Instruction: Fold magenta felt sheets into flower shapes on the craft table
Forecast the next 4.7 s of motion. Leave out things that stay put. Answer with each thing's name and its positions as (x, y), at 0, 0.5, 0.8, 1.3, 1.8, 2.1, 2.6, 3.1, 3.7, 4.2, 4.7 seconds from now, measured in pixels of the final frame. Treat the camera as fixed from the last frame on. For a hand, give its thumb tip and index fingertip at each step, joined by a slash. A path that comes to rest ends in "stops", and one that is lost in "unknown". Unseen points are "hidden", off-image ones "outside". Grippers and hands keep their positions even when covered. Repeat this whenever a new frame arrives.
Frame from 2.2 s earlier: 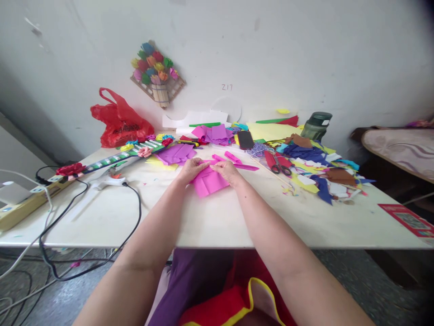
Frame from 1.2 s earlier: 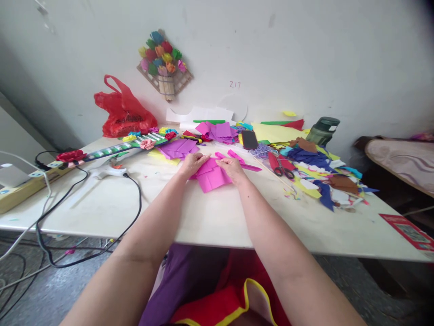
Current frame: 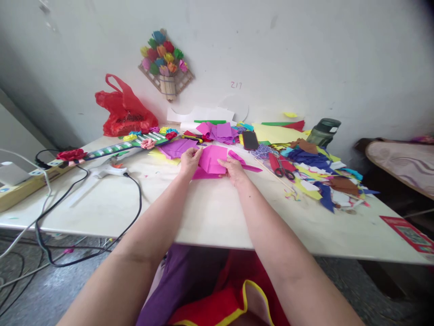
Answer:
creased magenta felt sheet: (213, 160) (211, 166) (213, 166) (213, 167) (212, 168) (212, 169) stops
left hand: (204, 148)/(200, 156) (205, 155)/(200, 160) (207, 156)/(202, 161) (207, 158)/(204, 161) (207, 157)/(204, 160) (207, 157)/(204, 159) (206, 157)/(202, 160) (209, 157)/(203, 162) (211, 158)/(206, 162) (212, 157)/(207, 162) (214, 159)/(208, 163)

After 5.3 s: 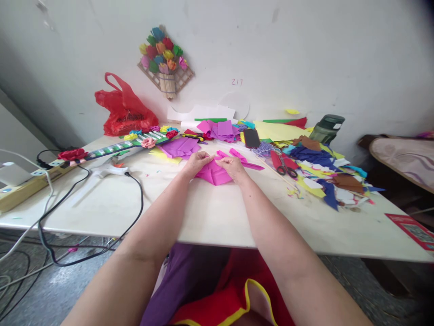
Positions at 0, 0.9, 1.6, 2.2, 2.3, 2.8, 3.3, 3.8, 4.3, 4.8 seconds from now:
creased magenta felt sheet: (214, 171) (212, 156) (214, 163) (214, 166) stops
left hand: (215, 157)/(210, 162) (203, 147)/(199, 151) (210, 158)/(205, 159) (208, 159)/(202, 162) (209, 160)/(202, 162) (207, 161)/(205, 159) (207, 162)/(204, 160) (205, 161)/(206, 157) (205, 157)/(206, 158) (210, 160)/(208, 154)
right hand: (214, 161)/(219, 167) (215, 160)/(218, 162) (220, 162)/(222, 163) (219, 164)/(220, 163) (219, 164)/(220, 162) (220, 163)/(219, 161) (220, 163)/(218, 159) stops

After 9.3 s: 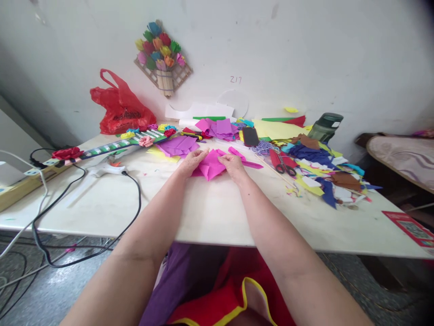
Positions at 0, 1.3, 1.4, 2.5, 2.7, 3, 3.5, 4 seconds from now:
right hand: (217, 157)/(218, 161) (218, 163)/(218, 161) (217, 163)/(218, 161) (215, 161)/(215, 161) (217, 160)/(215, 157) (217, 165)/(211, 156) (214, 166)/(204, 161) (214, 165)/(205, 164)

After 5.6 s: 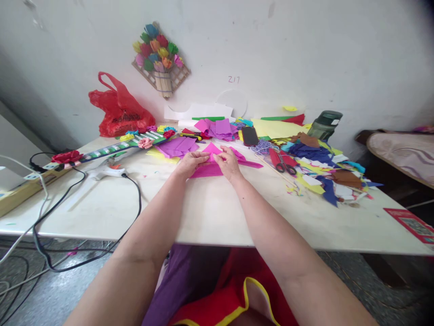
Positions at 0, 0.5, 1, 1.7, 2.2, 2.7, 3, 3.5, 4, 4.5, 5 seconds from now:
left hand: (210, 159)/(209, 155) (210, 159)/(210, 156) (214, 164)/(215, 159) (210, 162)/(209, 151) (207, 156)/(206, 149) (215, 159)/(215, 160) (212, 156)/(212, 158) (207, 152)/(204, 153) stops
right hand: (213, 155)/(215, 160) (215, 155)/(219, 152) (214, 160)/(223, 162) (216, 160)/(220, 158) (219, 156)/(222, 156) (212, 157)/(216, 156) (214, 155)/(216, 157) (215, 160)/(216, 156) (209, 163)/(213, 164) (211, 162)/(215, 166) (214, 155)/(219, 154)

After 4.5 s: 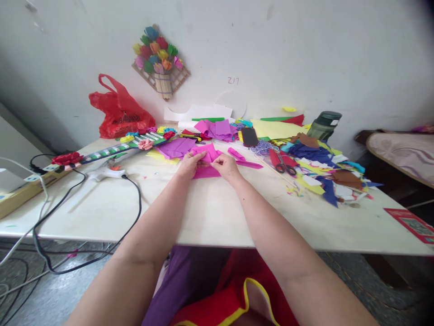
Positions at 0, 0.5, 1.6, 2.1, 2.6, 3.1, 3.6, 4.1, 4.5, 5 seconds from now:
creased magenta felt sheet: (208, 154) (208, 154) (213, 163) (212, 163) stops
left hand: (207, 153)/(205, 155) (208, 152)/(205, 156) (210, 163)/(206, 162) (212, 164)/(209, 164) (212, 164)/(207, 161) (208, 163)/(207, 158) (207, 162)/(208, 158) (207, 162)/(208, 158) (202, 156)/(206, 157) (210, 161)/(207, 163)
right hand: (211, 163)/(215, 167) (214, 156)/(218, 155) (210, 166)/(215, 164) (211, 164)/(215, 164) (213, 163)/(213, 159) (218, 163)/(210, 162) (211, 163)/(211, 164) (212, 166)/(210, 164) (212, 166)/(211, 164) (210, 162)/(210, 161)

